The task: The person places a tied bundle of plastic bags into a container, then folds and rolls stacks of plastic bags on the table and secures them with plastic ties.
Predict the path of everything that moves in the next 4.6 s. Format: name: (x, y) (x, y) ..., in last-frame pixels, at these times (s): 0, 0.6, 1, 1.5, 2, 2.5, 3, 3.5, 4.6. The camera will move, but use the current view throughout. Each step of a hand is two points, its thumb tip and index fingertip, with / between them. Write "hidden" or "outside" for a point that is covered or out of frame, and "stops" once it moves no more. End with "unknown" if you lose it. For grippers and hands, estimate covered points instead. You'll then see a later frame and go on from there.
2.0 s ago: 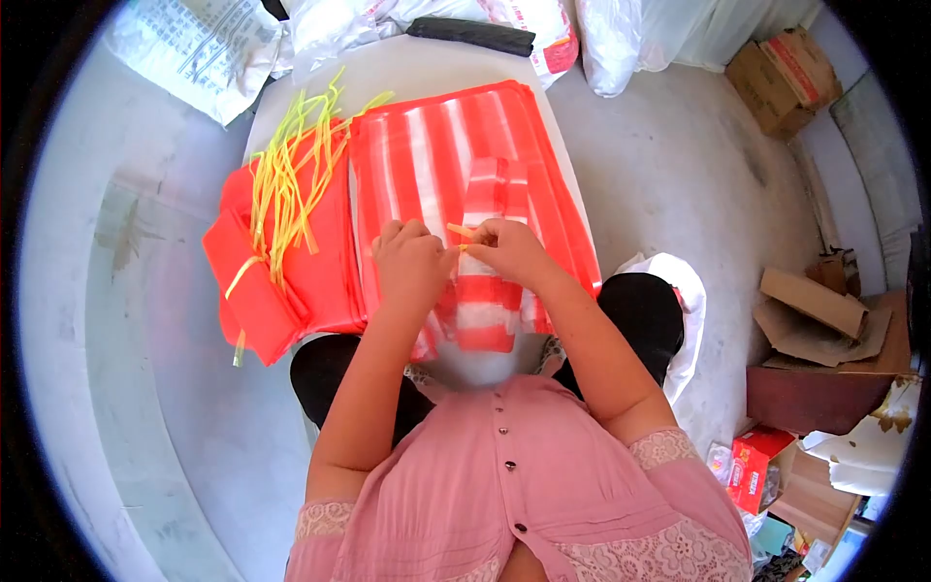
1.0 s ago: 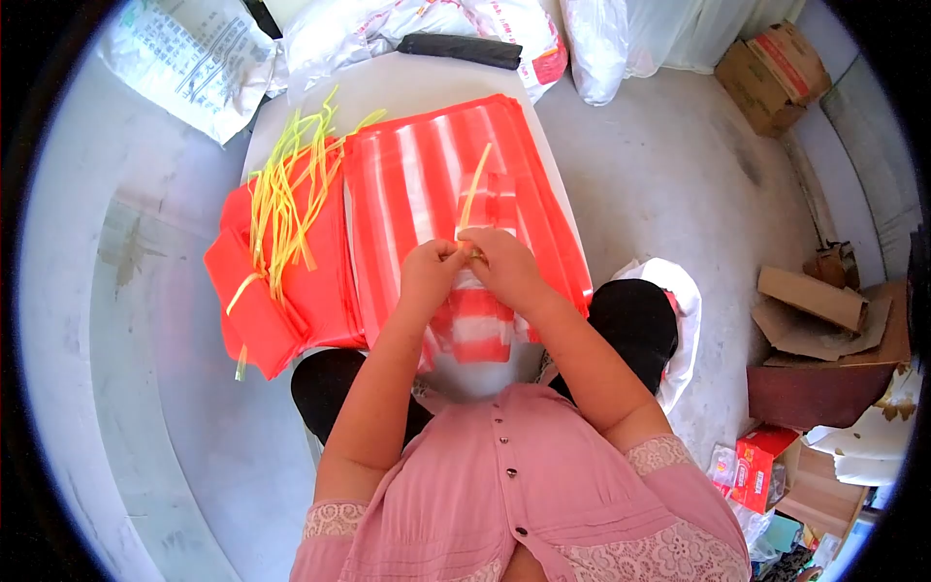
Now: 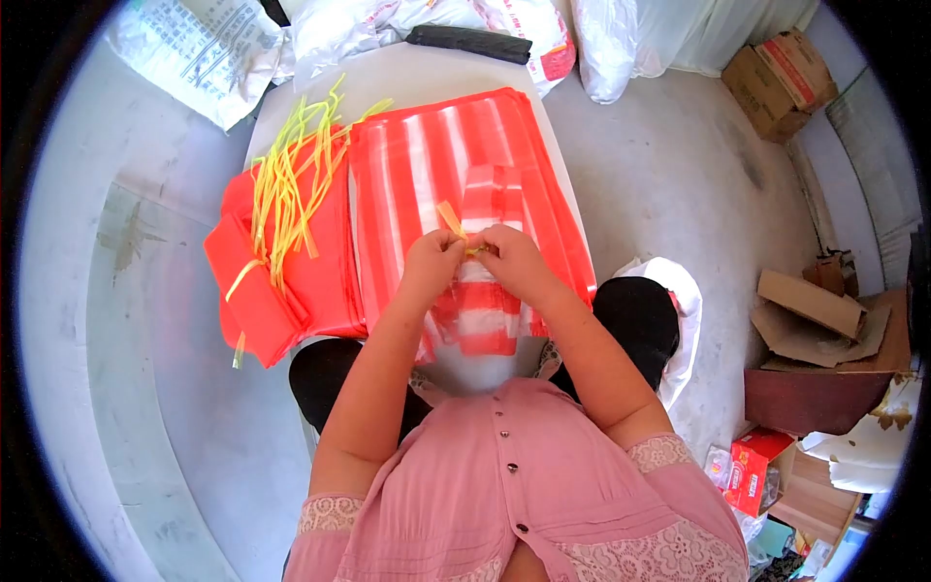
red and white striped bag bundle with yellow tie: (489, 263) (491, 262) (491, 266) (474, 307) (553, 320) (694, 329) (670, 340) (666, 341) (662, 336)
left hand: (465, 241)/(462, 251) (457, 250)/(453, 239) (467, 272)/(467, 264) (466, 321)/(474, 311) (546, 382)/(541, 337) (493, 371)/(491, 360) (464, 377)/(462, 363) (481, 383)/(472, 376) (459, 393)/(460, 393)
right hand: (479, 256)/(474, 246) (513, 266)/(516, 233) (515, 255)/(516, 220) (504, 320)/(499, 279) (550, 337)/(546, 288) (687, 339)/(699, 309) (661, 358)/(671, 336) (663, 365)/(666, 350) (647, 320)/(660, 303)

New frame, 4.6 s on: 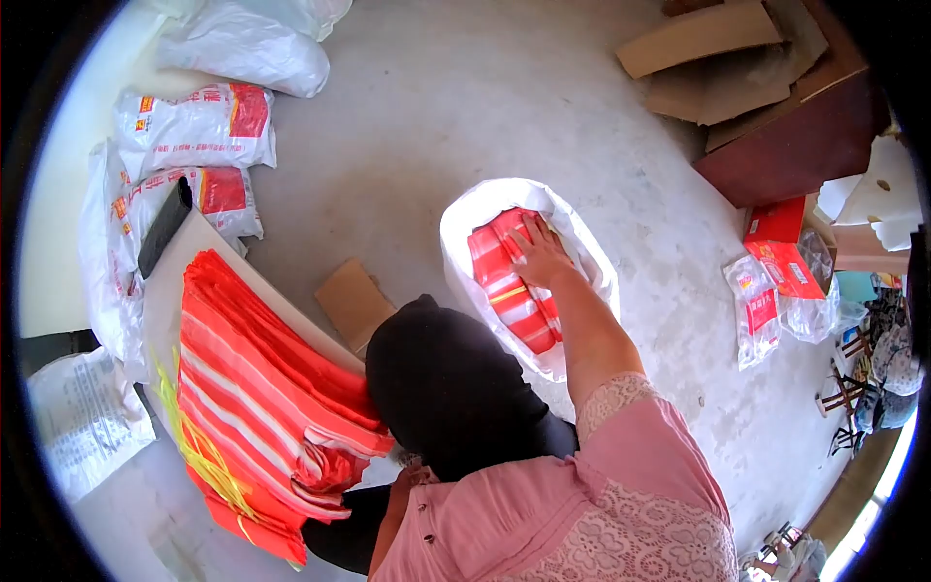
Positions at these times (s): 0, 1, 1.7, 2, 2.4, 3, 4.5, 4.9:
red and white striped bag bundle with yellow tie: (538, 272) (542, 272) (508, 270) (508, 270) (508, 270) hidden hidden hidden
left hand: (420, 475)/(425, 468) (417, 469)/(416, 460) (414, 467)/(409, 455) (412, 469)/(408, 455) (408, 474)/(405, 459) (400, 486)/(402, 474) (372, 520)/(373, 499) (266, 517)/(261, 504)
right hand: (514, 263)/(513, 228) (565, 335)/(551, 306) (524, 293)/(525, 276) (404, 349)/(394, 324) (311, 475)/(285, 467) (262, 440)/(240, 419) (284, 451)/(282, 435) (275, 446)/(278, 442)

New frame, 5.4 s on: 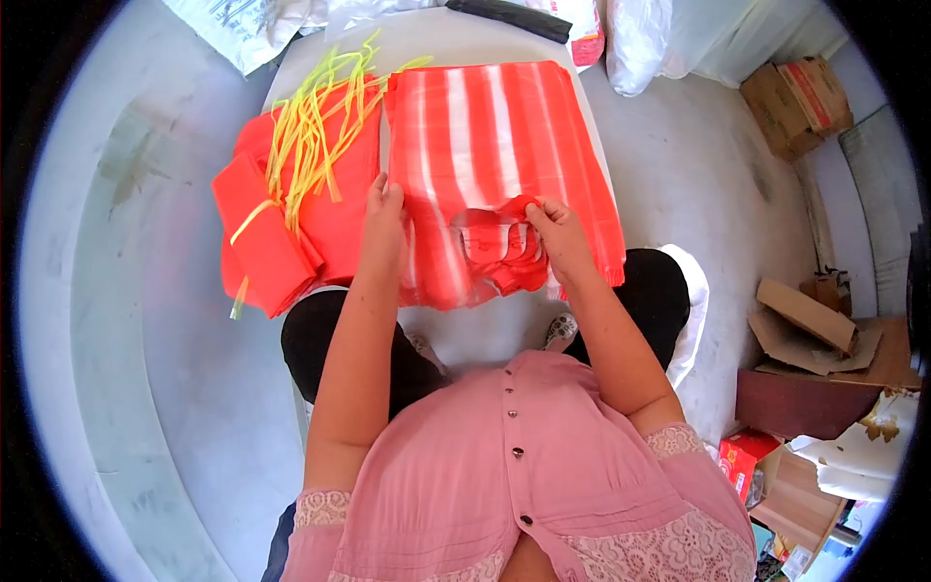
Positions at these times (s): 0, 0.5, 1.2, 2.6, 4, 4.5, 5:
left hand: (394, 182)/(388, 173) (420, 259)/(392, 225) (412, 267)/(396, 235) (429, 199)/(430, 189) (479, 222)/(486, 210) stops
right hand: (527, 203)/(519, 207) (517, 221)/(509, 216) (454, 311)/(449, 279) (514, 208)/(519, 189) (562, 197)/(558, 181) (594, 192)/(600, 175) (579, 240)/(595, 201)

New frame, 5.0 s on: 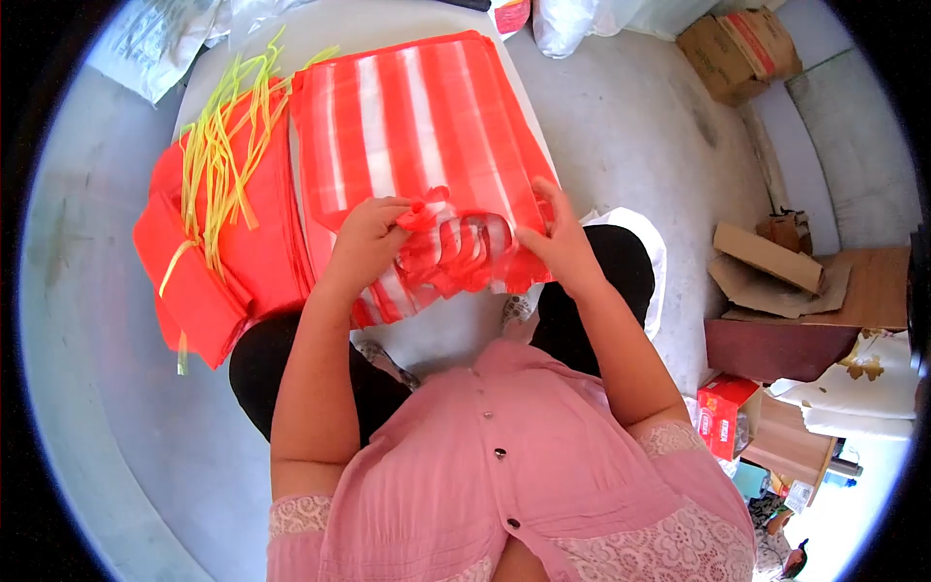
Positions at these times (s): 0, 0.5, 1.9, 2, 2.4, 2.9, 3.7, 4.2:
batch of red and white striped plastic bags: (413, 143) (406, 152) (396, 143) (398, 143) (398, 143) (398, 143) (393, 141) (392, 175)
left hand: (408, 225)/(417, 208) (405, 244)/(427, 224) (419, 237)/(423, 221) (421, 227)/(414, 220) (419, 208)/(410, 204) (405, 234)/(411, 204) (360, 220)/(361, 210) (348, 249)/(335, 244)
right hand: (522, 227)/(534, 181) (525, 230)/(511, 207) (432, 201)/(418, 175) (436, 197)/(423, 176) (451, 232)/(436, 221) (450, 227)/(432, 205) (456, 202)/(442, 193) (436, 188)/(445, 185)

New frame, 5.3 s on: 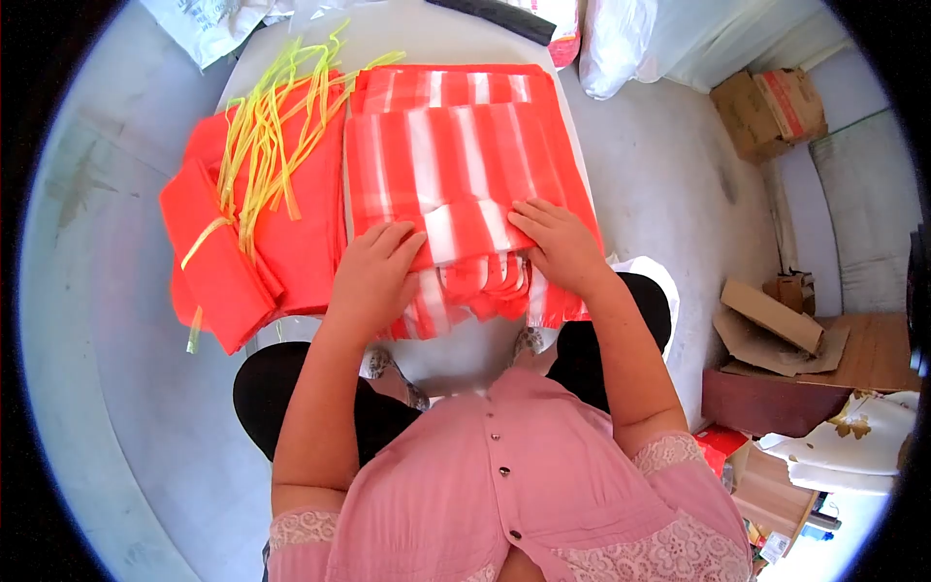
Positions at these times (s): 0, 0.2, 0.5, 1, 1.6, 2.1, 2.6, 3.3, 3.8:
batch of red and white striped plastic bags: (460, 192) (459, 188) (461, 200) (472, 218) (477, 218) (474, 221) (472, 218) (476, 215) (473, 230)
left hand: (410, 273)/(421, 235) (397, 261)/(406, 227) (392, 264)/(397, 243) (386, 221)/(372, 219) (393, 238)/(378, 197) (388, 228)/(383, 208) (437, 253)/(440, 210) (415, 260)/(427, 213) (403, 242)/(398, 224)
right hand: (532, 246)/(514, 214) (542, 233)/(519, 207) (565, 246)/(550, 231) (564, 216)/(562, 199) (573, 215)/(567, 205) (566, 216)/(564, 200) (498, 264)/(491, 217) (539, 248)/(517, 203) (553, 218)/(548, 204)

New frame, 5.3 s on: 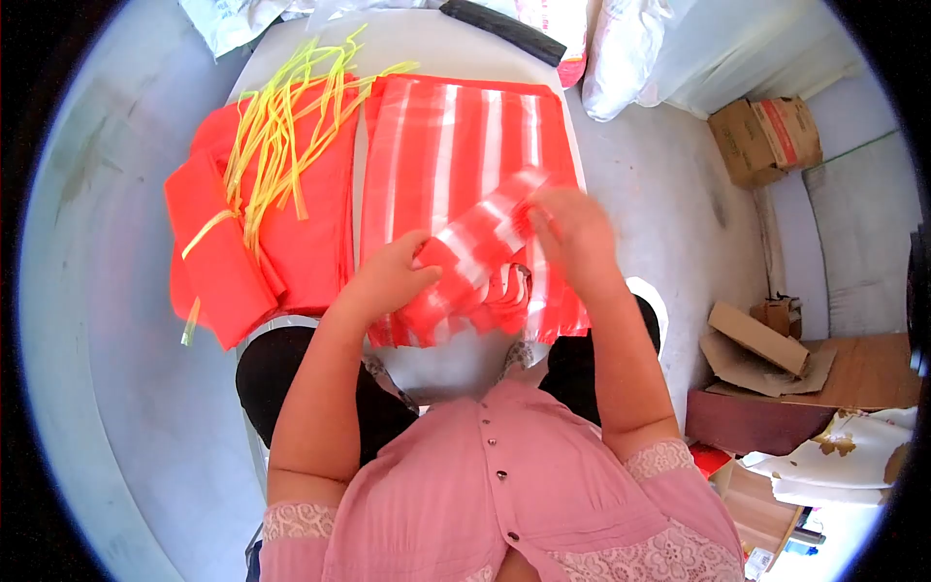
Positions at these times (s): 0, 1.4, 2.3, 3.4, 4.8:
batch of red and white striped plastic bags: (471, 250) (470, 228) (464, 228) (458, 233) (467, 238)
yellow plastic tie: hidden (291, 147) (291, 147) (330, 135) (429, 207)
left hand: (438, 269)/(431, 247) (440, 280)/(456, 241) (445, 325)/(468, 275) (364, 222)/(359, 205) (443, 255)/(442, 208)
right hand: (542, 218)/(538, 201) (493, 228)/(497, 208) (444, 241)/(448, 199) (450, 232)/(496, 164) (542, 252)/(541, 226)

